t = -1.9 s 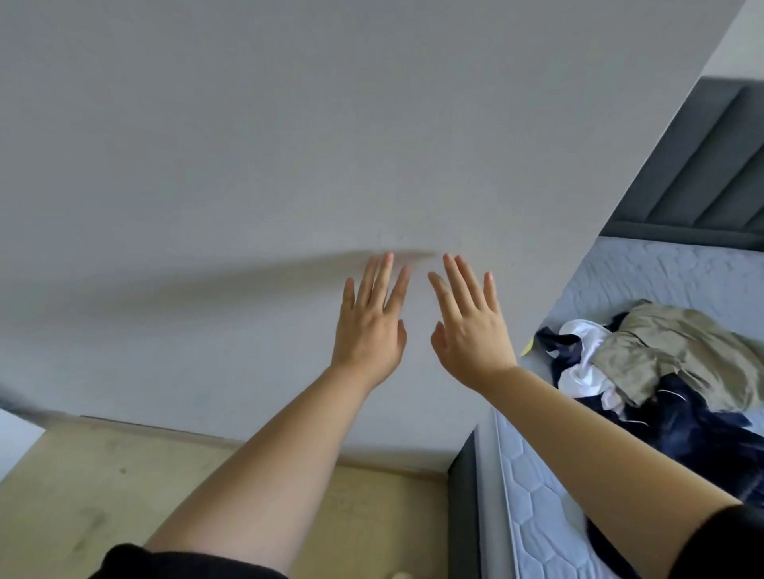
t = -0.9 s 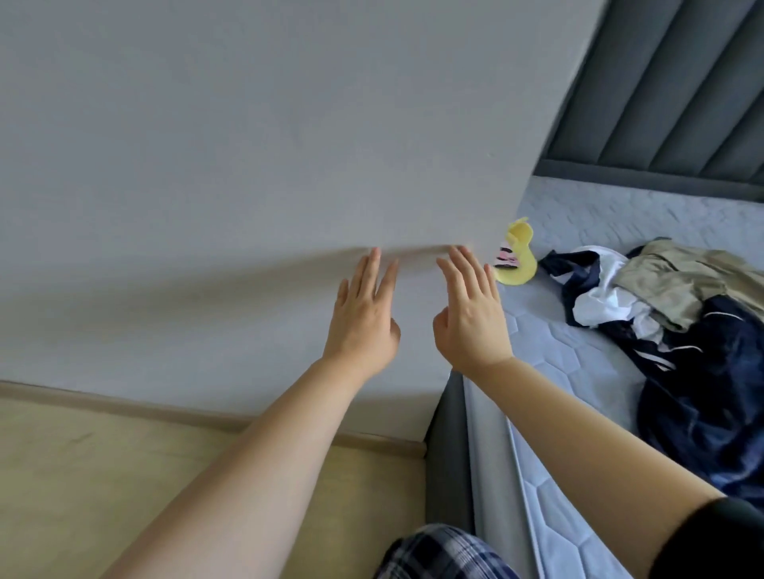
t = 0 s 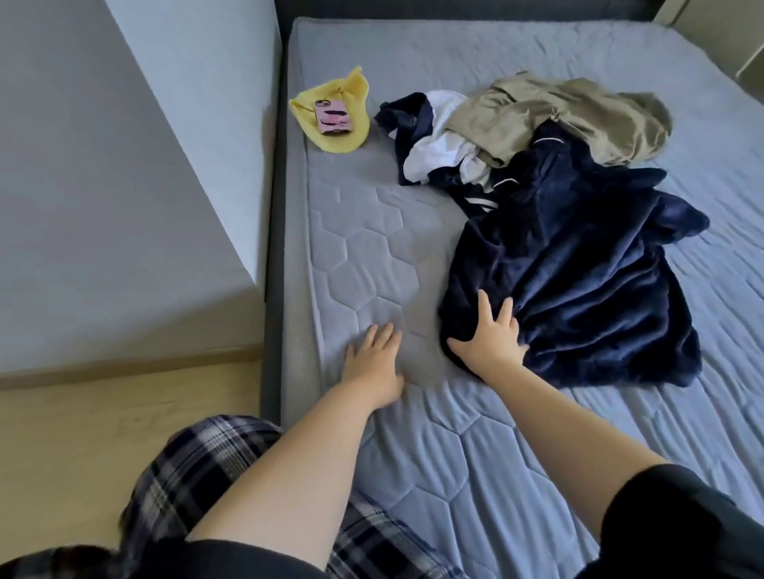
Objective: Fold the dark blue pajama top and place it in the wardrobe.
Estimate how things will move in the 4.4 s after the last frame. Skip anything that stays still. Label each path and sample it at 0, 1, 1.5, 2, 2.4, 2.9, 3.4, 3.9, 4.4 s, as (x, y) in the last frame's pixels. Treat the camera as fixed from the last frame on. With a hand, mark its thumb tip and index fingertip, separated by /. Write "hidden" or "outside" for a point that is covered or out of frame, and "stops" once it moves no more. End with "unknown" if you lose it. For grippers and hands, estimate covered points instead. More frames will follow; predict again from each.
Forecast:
dark blue pajama top: (573, 269) (452, 297) (402, 270) (424, 276) (420, 250) (443, 288) (446, 288) (194, 180) hidden
left hand: (400, 369)/(398, 323) (362, 303)/(317, 272) (260, 310)/(262, 300) (319, 307)/(292, 284) (307, 289)/(316, 288) (300, 274)/(314, 294) (271, 203)/(273, 221) unknown
right hand: (450, 342)/(481, 295) (410, 344)/(419, 293) (365, 180)/(361, 143) (398, 329)/(384, 298) (504, 201)/(517, 163) (407, 297)/(392, 291) (336, 239)/(321, 246) unknown

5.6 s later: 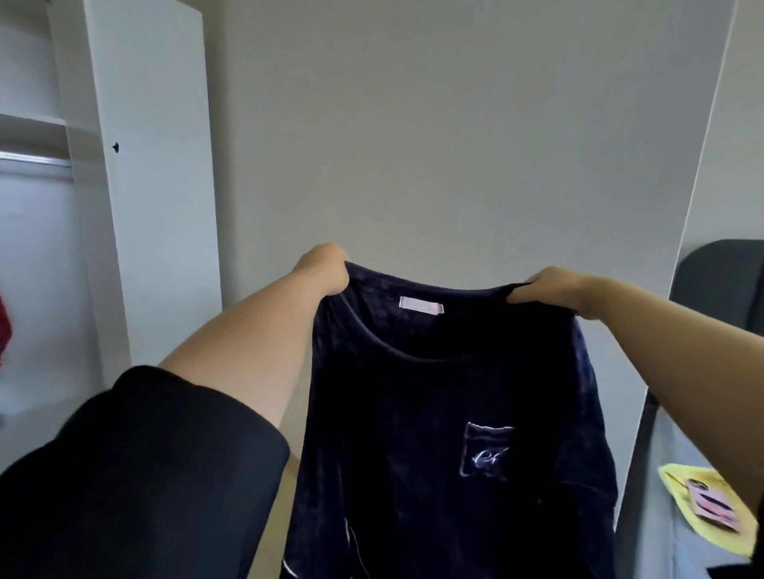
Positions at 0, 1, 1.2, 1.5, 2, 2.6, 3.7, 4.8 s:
dark blue pajama top: (442, 448) (488, 513) (556, 485) (737, 453) outside outside outside outside
left hand: (324, 272)/(340, 282) (396, 366)/(410, 360) (442, 281)/(441, 288) (539, 161)/(554, 162) outside (713, 530)/(706, 525) outside outside
right hand: (510, 303)/(520, 313) (648, 335)/(640, 336) outside/(752, 300) outside unknown

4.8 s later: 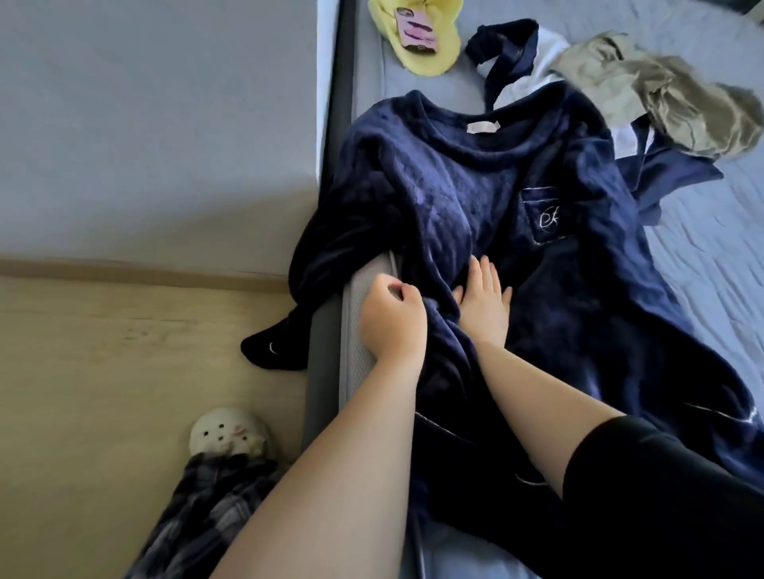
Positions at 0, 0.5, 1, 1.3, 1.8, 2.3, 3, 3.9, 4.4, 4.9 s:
dark blue pajama top: (519, 293) (549, 339) (526, 343) (524, 351) (531, 336) (499, 325) (559, 357) (488, 319) (507, 339) (508, 356)
left hand: (398, 283)/(399, 286) (498, 417)/(460, 375) (329, 446)/(297, 422) (409, 419)/(408, 362) (616, 500)/(583, 429) (622, 537)/(627, 439) (656, 474)/(639, 503) (546, 419)/(536, 363) (507, 389)/(516, 363) (466, 358)/(466, 345)
right hand: (461, 286)/(475, 254) (489, 341)/(490, 305) (507, 376)/(516, 333) (497, 423)/(498, 373) (667, 430)/(671, 408) outside (689, 441)/(697, 401) (644, 306)/(657, 274) (540, 301)/(531, 277) (581, 331)/(602, 331)

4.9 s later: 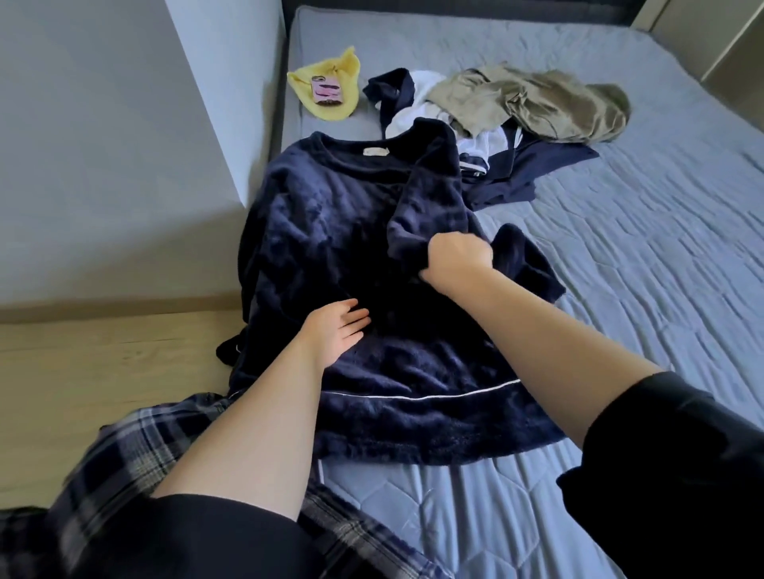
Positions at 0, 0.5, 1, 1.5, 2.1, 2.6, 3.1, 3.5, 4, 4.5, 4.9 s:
dark blue pajama top: (376, 298) (381, 299) (385, 298) (381, 303) (390, 300) (393, 303) (394, 302) (397, 299) (396, 301) (392, 298) (390, 296)
left hand: (350, 307)/(358, 302) (374, 319)/(381, 327) (407, 332)/(413, 335) (352, 313)/(346, 315) (308, 324)/(306, 301) (342, 321)/(356, 318) (288, 262)/(294, 295) (289, 325)/(297, 315) (326, 336)/(302, 339) (284, 363)/(297, 336) (341, 310)/(334, 280)
right hand: (423, 271)/(439, 270) (449, 339)/(459, 331) (430, 300)/(431, 298) (384, 327)/(382, 338) (385, 342)/(389, 344) (348, 261)/(335, 258) (324, 335)/(298, 330) (353, 326)/(340, 327) (400, 335)/(398, 327) (376, 358)/(372, 349) (416, 273)/(408, 278)

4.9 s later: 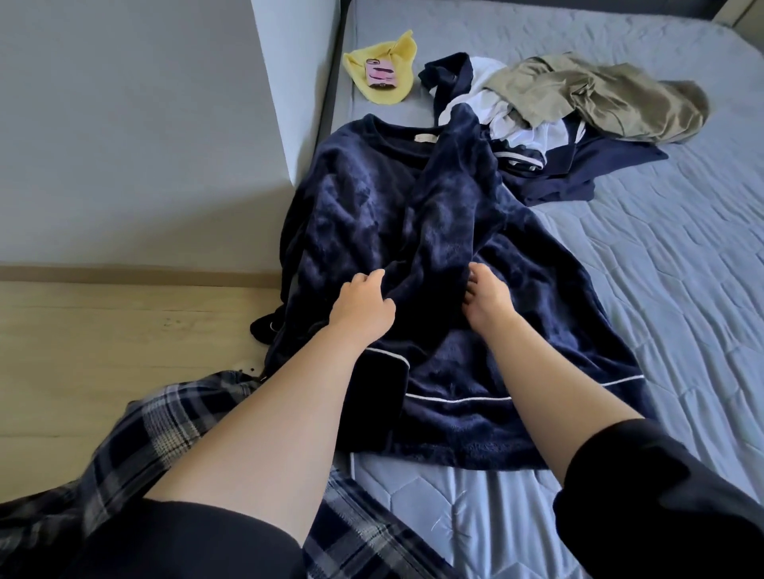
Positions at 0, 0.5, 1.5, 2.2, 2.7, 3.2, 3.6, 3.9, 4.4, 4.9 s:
dark blue pajama top: (436, 286) (435, 286) (441, 287) (431, 297) (425, 271) (417, 252) (415, 253) (410, 252) (422, 280) (435, 289)
left hand: (385, 296)/(379, 265) (387, 249)/(385, 242) (398, 320)/(388, 326) (309, 293)/(314, 285) (288, 272)/(296, 290) (251, 229)/(249, 215) (210, 225)/(218, 217) (183, 184)/(184, 199) (352, 282)/(377, 252) (361, 273)/(365, 270)
right hand: (464, 265)/(455, 269) (527, 199)/(525, 204) (454, 329)/(462, 327) (393, 272)/(409, 238) (352, 252)/(370, 228) (352, 252)/(368, 227) (353, 253)/(367, 229) (354, 253)/(367, 233) (463, 157)/(450, 184) (543, 242)/(514, 236)

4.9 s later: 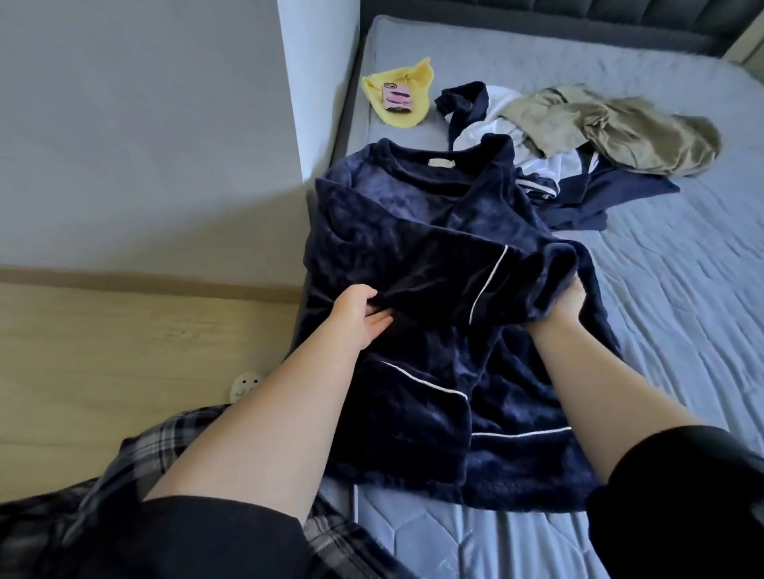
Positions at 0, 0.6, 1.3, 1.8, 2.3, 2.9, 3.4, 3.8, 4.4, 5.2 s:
dark blue pajama top: (448, 316) (459, 317) (458, 319) (449, 318) (442, 313) (446, 315) (447, 312) (453, 312) (454, 311) (465, 320)
left hand: (374, 296)/(378, 293) (400, 281)/(417, 294) (407, 315)/(418, 306) (362, 278)/(372, 275) (337, 225)/(367, 228) (330, 242)/(330, 253) (400, 263)/(399, 250) (465, 347)/(459, 310) (454, 368)/(446, 320) (348, 366)/(355, 359)
right hand: (560, 275)/(529, 267) (536, 380)/(537, 369) (590, 371)/(606, 365) (442, 262)/(459, 238) (439, 279)/(458, 265) (449, 252)/(455, 267) (504, 271)/(500, 303) (543, 318)/(563, 354) (497, 349)/(508, 319) (454, 403)/(429, 351)

